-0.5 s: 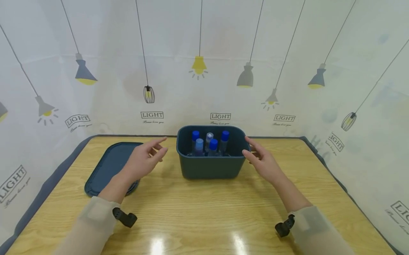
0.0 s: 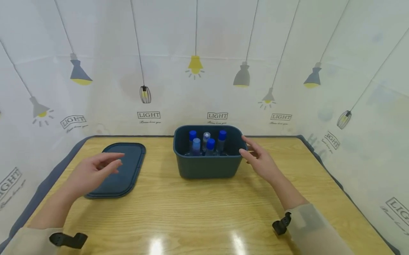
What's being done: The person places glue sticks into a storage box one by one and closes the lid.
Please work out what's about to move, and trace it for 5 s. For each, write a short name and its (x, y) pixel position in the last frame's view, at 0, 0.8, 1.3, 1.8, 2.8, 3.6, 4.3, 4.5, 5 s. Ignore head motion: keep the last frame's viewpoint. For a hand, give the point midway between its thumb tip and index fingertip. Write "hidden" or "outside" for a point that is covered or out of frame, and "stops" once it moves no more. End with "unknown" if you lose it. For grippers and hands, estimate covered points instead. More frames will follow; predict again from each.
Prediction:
dark blue plastic box lid: (118, 169) (118, 169) (118, 169) (116, 169) (113, 172) (119, 167) (127, 158) (132, 156) (144, 143)
left hand: (128, 158) (89, 177) (94, 180) (94, 179) (89, 177) (97, 170) (110, 157) (115, 154) (124, 140)

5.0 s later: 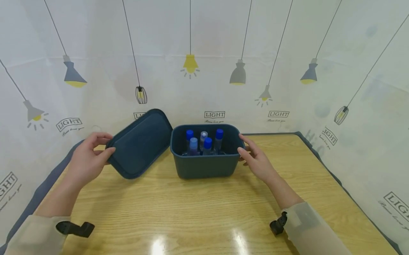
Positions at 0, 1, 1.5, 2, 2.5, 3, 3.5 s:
dark blue plastic box lid: (139, 144) (180, 115) (196, 111) (206, 117) (208, 124) (207, 135) (207, 139)
left hand: (120, 142) (158, 110) (172, 108) (181, 112) (183, 126) (185, 147) (185, 156)
right hand: (238, 141) (238, 141) (238, 141) (241, 122) (237, 123) (236, 143) (236, 151)

